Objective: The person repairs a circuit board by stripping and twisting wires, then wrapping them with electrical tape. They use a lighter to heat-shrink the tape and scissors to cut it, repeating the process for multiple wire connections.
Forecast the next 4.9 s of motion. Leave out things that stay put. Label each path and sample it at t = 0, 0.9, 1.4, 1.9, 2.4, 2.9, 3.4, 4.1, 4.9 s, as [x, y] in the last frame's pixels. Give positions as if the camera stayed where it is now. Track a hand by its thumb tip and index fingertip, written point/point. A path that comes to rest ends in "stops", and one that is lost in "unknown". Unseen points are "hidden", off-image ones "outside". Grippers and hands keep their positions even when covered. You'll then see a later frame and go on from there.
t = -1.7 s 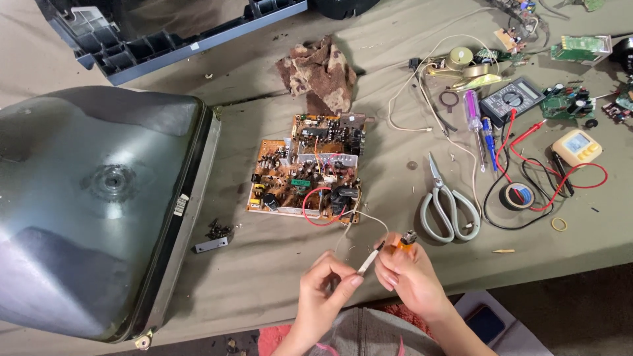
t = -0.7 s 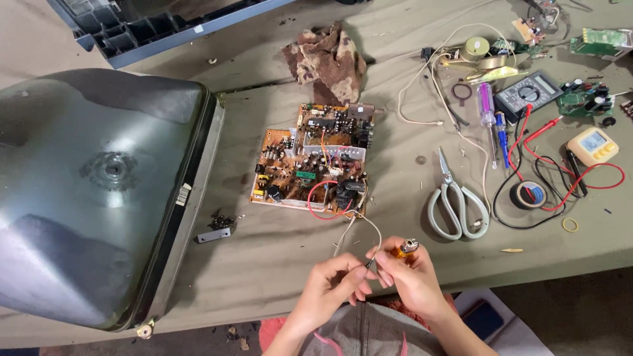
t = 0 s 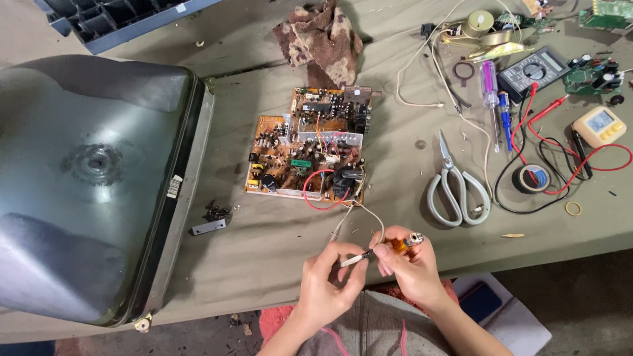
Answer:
orange lighter: [405, 243] [404, 243] [403, 247] [402, 244] [405, 251] [435, 201] [414, 186] stops
roll of black electrical tape: [532, 178] [532, 178] [532, 178] [532, 178] [532, 178] [532, 178] [542, 177] [387, 298] [393, 316]
white spliced wire: [367, 254] [367, 256] [367, 256] [365, 253] [368, 263] [306, 239] [317, 259] [392, 293] [392, 293]
left hand: [364, 262]/[360, 257] [360, 260]/[354, 266] [360, 257]/[363, 266] [357, 254]/[353, 267] [356, 262]/[367, 272] [302, 244]/[308, 250] [307, 264]/[318, 273] [369, 330]/[362, 307] [361, 330]/[373, 313]
right hand: [378, 248]/[372, 247] [376, 248]/[369, 249] [373, 249]/[380, 261] [374, 245]/[386, 259] [373, 253]/[389, 271] [429, 224]/[462, 185] [530, 188]/[532, 187] [384, 321]/[394, 302] [422, 341]/[404, 310]

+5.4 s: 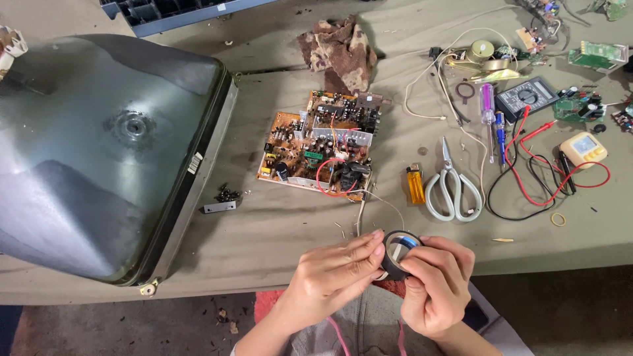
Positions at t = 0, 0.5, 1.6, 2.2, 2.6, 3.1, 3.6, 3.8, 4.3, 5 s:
roll of black electrical tape: [401, 254] [402, 252] [382, 255] [353, 231] [377, 248] [381, 250] [385, 256] [389, 255] [380, 245] [378, 236]
left hand: [377, 269]/[383, 251] [378, 264]/[384, 245] [382, 278]/[372, 275] [367, 252]/[351, 248] [384, 282]/[372, 264] [372, 267]/[375, 263] [376, 271]/[378, 265] [374, 263]/[375, 266] [375, 261]/[377, 263] [377, 249]/[378, 251]
right hand: [415, 280]/[402, 262] [410, 278]/[399, 261] [406, 266]/[410, 268] [412, 269]/[404, 278] [398, 263]/[402, 257] [416, 260]/[411, 256] [422, 259]/[411, 269] [423, 274]/[419, 271] [402, 260]/[402, 248] [409, 241]/[402, 249]

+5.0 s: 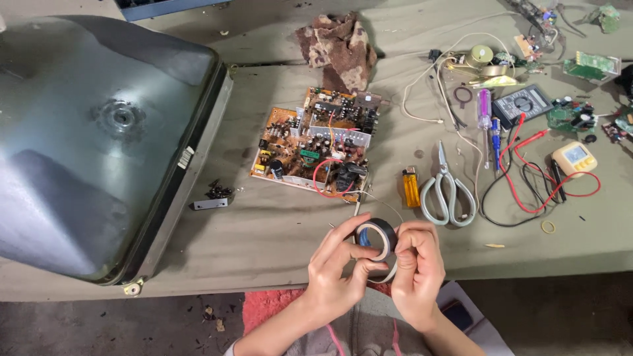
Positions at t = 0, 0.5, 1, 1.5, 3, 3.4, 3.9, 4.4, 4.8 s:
roll of black electrical tape: [376, 239] [366, 229] [363, 218] [361, 217] [373, 246] [375, 246] [343, 218] [303, 224] [295, 232]
grey-handled scissors: [445, 184] [445, 184] [445, 184] [445, 184] [445, 184] [445, 184] [442, 184] [492, 235] [370, 281]
left hand: [375, 253]/[376, 255] [370, 245]/[363, 244] [364, 240]/[357, 231] [339, 227]/[363, 209] [363, 264]/[367, 254] [363, 257]/[367, 252] [333, 236]/[337, 216] [293, 248]/[281, 217] [279, 254]/[281, 214]
right hand: [408, 246]/[399, 252] [391, 248]/[384, 257] [389, 253]/[375, 247] [370, 246]/[359, 232] [382, 240]/[383, 230] [381, 241]/[386, 229] [431, 207]/[454, 198] [483, 254]/[476, 226] [381, 301]/[369, 318]

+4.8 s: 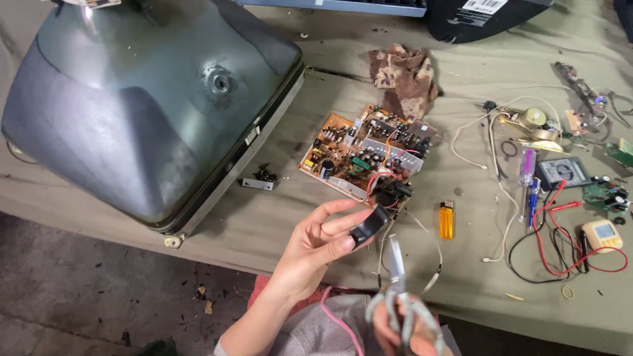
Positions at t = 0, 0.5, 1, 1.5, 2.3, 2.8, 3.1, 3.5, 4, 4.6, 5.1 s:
roll of black electrical tape: [368, 226] [379, 243] [386, 251] [383, 260] [340, 226] [381, 253] [405, 289] [476, 275] [489, 252] stops
grey-handled scissors: [400, 297] [387, 316] [389, 317] [384, 317] [492, 294] [490, 232] stops
short strip of black tape: hidden hidden hidden hidden hidden hidden hidden [409, 280] [423, 284] [447, 298] [463, 269]
left hand: [352, 242]/[355, 207] [360, 260]/[369, 222] [371, 275]/[379, 234] [371, 273]/[376, 244] [337, 239]/[333, 214] [375, 265]/[382, 243] [405, 298]/[413, 274] [406, 283]/[413, 263] [419, 287]/[418, 256] [446, 310]/[451, 272] [458, 278]/[458, 244]
right hand: [411, 317]/[391, 332] [403, 326]/[371, 305] outside/[378, 306] outside/[383, 328] [482, 296]/[468, 306] [485, 244]/[513, 237] [419, 308]/[428, 282] [503, 277]/[512, 274] [486, 286]/[476, 279] [452, 302]/[454, 303] [472, 269]/[461, 268]

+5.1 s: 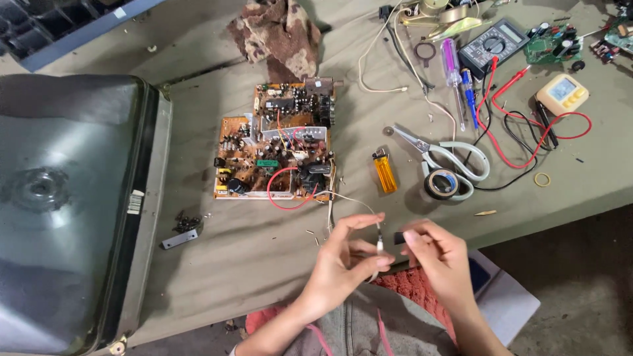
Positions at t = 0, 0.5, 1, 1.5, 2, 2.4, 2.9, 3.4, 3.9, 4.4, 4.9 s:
white spliced wire: [380, 235] [347, 260] [345, 263] [344, 263] [342, 270] [336, 273] [339, 283] [328, 283] stops
short strip of black tape: [400, 237] [348, 255] [341, 258] [339, 256] [335, 264] [327, 262] [333, 274] [319, 277] [321, 278] [323, 283] [319, 283]
left hand: [386, 262]/[374, 223] [346, 278]/[339, 229] [340, 280]/[331, 229] [340, 280]/[331, 230] [332, 290]/[330, 243] [323, 289]/[326, 256] [320, 300]/[327, 243] [301, 273]/[319, 273] [315, 270]/[320, 282] [318, 277]/[324, 291] [308, 272]/[311, 288]
right hand: [407, 235]/[399, 236] [348, 240]/[343, 253] [343, 244]/[340, 257] [346, 248]/[341, 263] [340, 259]/[328, 272] [338, 265]/[319, 274] [334, 261]/[329, 278] [326, 265]/[324, 267] [325, 263]/[322, 267] [324, 263]/[321, 266] [329, 265]/[326, 266]

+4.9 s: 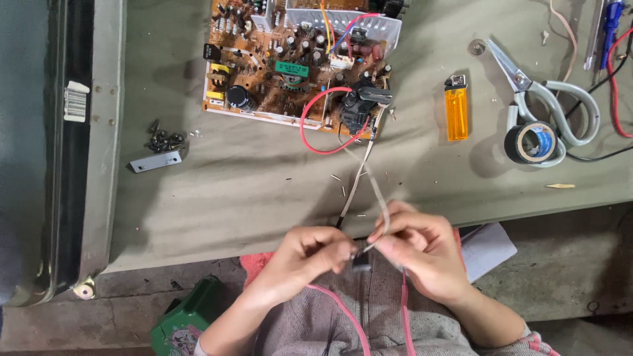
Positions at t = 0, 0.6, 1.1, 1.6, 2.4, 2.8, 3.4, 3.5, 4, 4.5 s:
white spliced wire: [364, 250] [365, 253] [360, 257] [352, 247] [352, 241] [356, 242] [359, 244] [358, 244] [354, 254] [353, 259]
short strip of black tape: [361, 262] [357, 267] [348, 267] [341, 238] [346, 235] [355, 236] [359, 242] [358, 242] [356, 247] [356, 249]
left hand: [349, 248]/[347, 264] [347, 257]/[356, 252] [351, 266]/[349, 257] [347, 251]/[325, 255] [349, 249]/[348, 245] [348, 257]/[329, 237] [349, 246]/[347, 245] [348, 245]/[346, 248] [350, 250]/[350, 259] [352, 247]/[347, 265]
right hand: [377, 241]/[372, 241] [376, 251]/[371, 246] [370, 253]/[366, 252] [364, 248]/[359, 245] [364, 244]/[366, 244] [379, 244]/[379, 240] [373, 246]/[378, 248] [371, 246]/[375, 248] [371, 246]/[367, 249] [367, 246]/[368, 251]

